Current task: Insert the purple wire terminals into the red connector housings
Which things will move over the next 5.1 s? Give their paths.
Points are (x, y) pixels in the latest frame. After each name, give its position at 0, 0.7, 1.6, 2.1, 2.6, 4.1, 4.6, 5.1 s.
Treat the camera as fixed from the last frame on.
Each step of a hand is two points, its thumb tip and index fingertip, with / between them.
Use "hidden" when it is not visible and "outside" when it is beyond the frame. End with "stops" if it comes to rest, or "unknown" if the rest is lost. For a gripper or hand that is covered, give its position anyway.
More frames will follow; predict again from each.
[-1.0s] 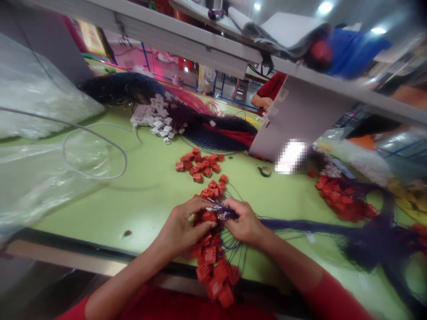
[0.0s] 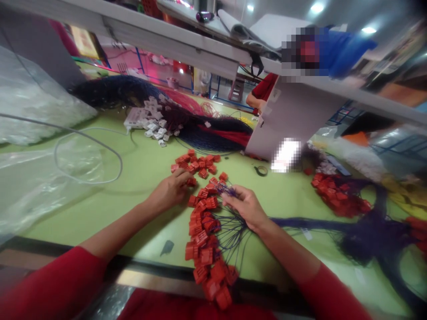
bundle of purple wires: (232, 192) (230, 192) (231, 195) (232, 199) (233, 203) (239, 193) (233, 194) (233, 198)
red connector housing: (193, 183) (193, 189) (208, 205) (203, 201) (205, 206) hidden hidden hidden
red connector housing: (175, 168) (175, 168) (175, 168) (175, 168) (175, 168) (175, 168) (176, 175) (200, 200)
right hand: (221, 193)/(225, 199) (222, 195)/(228, 199) (221, 200)/(227, 202) (223, 201)/(229, 207) (221, 207)/(225, 208) (226, 193)/(228, 200) (223, 195)/(230, 201) (221, 197)/(226, 207)

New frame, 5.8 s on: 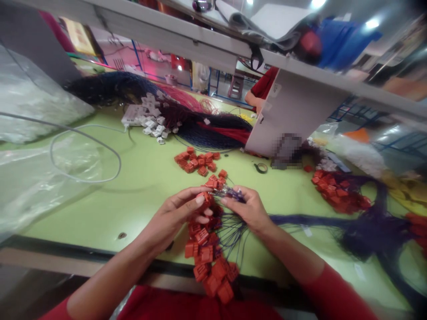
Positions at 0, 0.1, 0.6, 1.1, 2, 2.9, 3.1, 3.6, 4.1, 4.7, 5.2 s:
bundle of purple wires: (235, 196) (235, 197) (236, 202) (234, 205) (235, 191) (232, 193) (233, 194) (234, 197) (234, 197) (253, 182) (233, 191)
red connector housing: (203, 171) (203, 171) (203, 171) (203, 171) (203, 171) (207, 198) (208, 202) (206, 201) (208, 205) (214, 217) hidden
left hand: (207, 198)/(210, 191) (207, 198)/(210, 193) (207, 197)/(204, 197) (207, 199)/(202, 198) (203, 171)/(202, 171) (212, 205)/(212, 188) (214, 208)/(213, 193) (212, 209)/(210, 195) (214, 210)/(216, 199) (215, 216)/(216, 208) (188, 173)/(187, 173)
right hand: (220, 200)/(227, 202) (220, 201)/(228, 203) (221, 205)/(229, 209) (218, 208)/(225, 211) (225, 189)/(229, 200) (222, 193)/(229, 200) (221, 197)/(226, 198) (223, 198)/(230, 205) (224, 195)/(232, 205) (239, 180)/(239, 188) (223, 193)/(230, 201)

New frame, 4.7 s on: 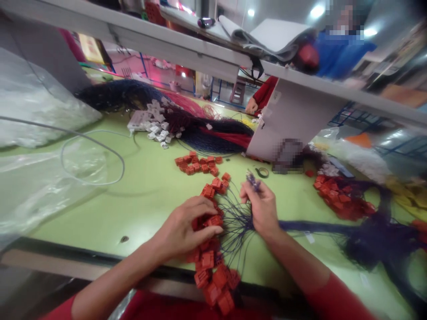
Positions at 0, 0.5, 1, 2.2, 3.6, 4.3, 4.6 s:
bundle of purple wires: (254, 187) (234, 196) (236, 195) (233, 208) (233, 197) (238, 205) (238, 207)
red connector housing: (189, 170) (190, 175) (188, 179) (211, 207) hidden hidden hidden
red connector housing: hidden hidden hidden (180, 175) (179, 178) (209, 200) (208, 200)
left hand: (216, 221)/(217, 212) (190, 177)/(189, 178) (190, 181)/(192, 183) (210, 213)/(215, 202) (185, 181)/(184, 178) (211, 202)/(209, 194) (211, 207)/(209, 196)
right hand: (240, 184)/(240, 193) (224, 197)/(231, 206) (225, 197)/(232, 205) (221, 209)/(226, 214) (223, 199)/(229, 204) (225, 206)/(232, 211) (225, 207)/(231, 212)

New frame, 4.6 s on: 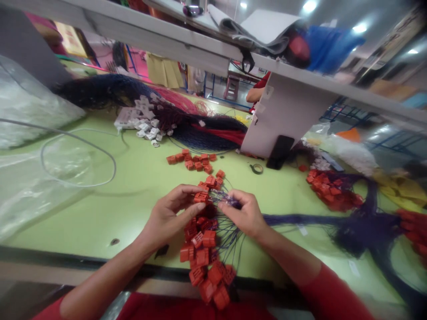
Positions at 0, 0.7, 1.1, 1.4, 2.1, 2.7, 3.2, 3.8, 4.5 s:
bundle of purple wires: (232, 204) (229, 203) (228, 204) (226, 204) (228, 189) (233, 192) (234, 198) (230, 203) (225, 209)
red connector housing: (202, 197) (205, 205) (205, 204) (207, 206) hidden hidden hidden hidden hidden
red connector housing: hidden (189, 165) (189, 165) (189, 165) (192, 163) (201, 193) (204, 201) (203, 205) (204, 212)
left hand: (205, 204)/(202, 194) (208, 210)/(209, 202) (210, 210)/(208, 201) (211, 211)/(209, 204) (193, 169)/(198, 163) (201, 197)/(207, 183) (202, 203)/(208, 194) (202, 202)/(206, 202) (209, 209)/(213, 213)
right hand: (219, 204)/(225, 209) (218, 206)/(222, 209) (218, 209)/(221, 209) (217, 205)/(218, 207) (220, 190)/(224, 196) (220, 194)/(228, 199) (220, 199)/(226, 202) (220, 207)/(221, 208) (219, 214)/(219, 217)

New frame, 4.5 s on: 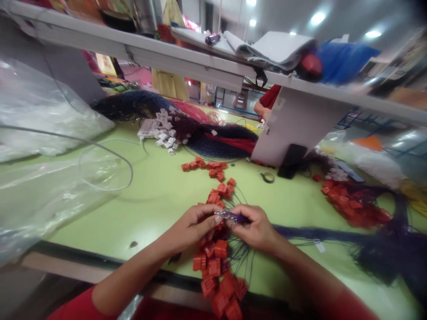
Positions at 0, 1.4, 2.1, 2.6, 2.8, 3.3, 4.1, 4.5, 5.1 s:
bundle of purple wires: (237, 219) (243, 201) (253, 213) (249, 219) (248, 221) (249, 219) (252, 217) (248, 217) (251, 202)
red connector housing: (185, 167) (190, 183) (224, 207) (222, 211) (223, 213) (223, 213) (222, 213) (225, 215) hidden
left hand: (222, 217)/(225, 222) (189, 187)/(196, 183) (224, 214)/(225, 201) (223, 219)/(228, 207) (223, 220)/(229, 210) (225, 219)/(230, 209) (224, 220)/(226, 211) (227, 221)/(228, 211) (210, 177)/(217, 172)
right hand: (230, 224)/(231, 226) (233, 201)/(238, 207) (237, 214)/(240, 216) (238, 222)/(240, 224) (238, 225)/(239, 226) (239, 225)/(240, 226) (239, 223)/(241, 224) (235, 222)/(238, 223) (241, 200)/(240, 209)

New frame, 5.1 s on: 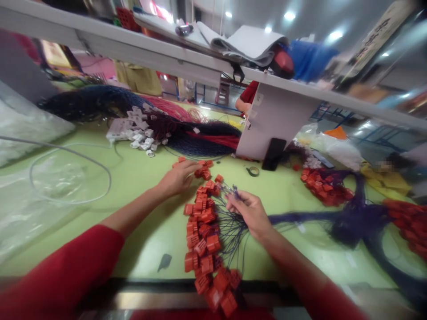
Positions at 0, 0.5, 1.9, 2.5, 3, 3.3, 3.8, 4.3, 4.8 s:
bundle of purple wires: (238, 197) (237, 197) (232, 210) (241, 198) (238, 203) (238, 201) (239, 201) (243, 205) (241, 206)
red connector housing: (197, 172) (195, 182) (214, 211) hidden hidden hidden hidden hidden hidden
red connector housing: (178, 167) (178, 167) (178, 167) (175, 167) (178, 181) (176, 176) (203, 190) (211, 201) (212, 202)
left hand: (195, 177)/(203, 171) (198, 184)/(196, 183) (216, 216)/(227, 209) (179, 173)/(179, 169) (184, 181)/(184, 182) (185, 180)/(184, 177) (206, 197)/(207, 182) (210, 207)/(214, 196) (208, 208)/(214, 196)
right hand: (228, 196)/(228, 205) (225, 198)/(229, 205) (223, 212)/(226, 213) (230, 197)/(233, 204) (224, 205)/(228, 209) (227, 202)/(231, 207) (225, 203)/(230, 206) (227, 203)/(230, 208) (230, 203)/(235, 211)

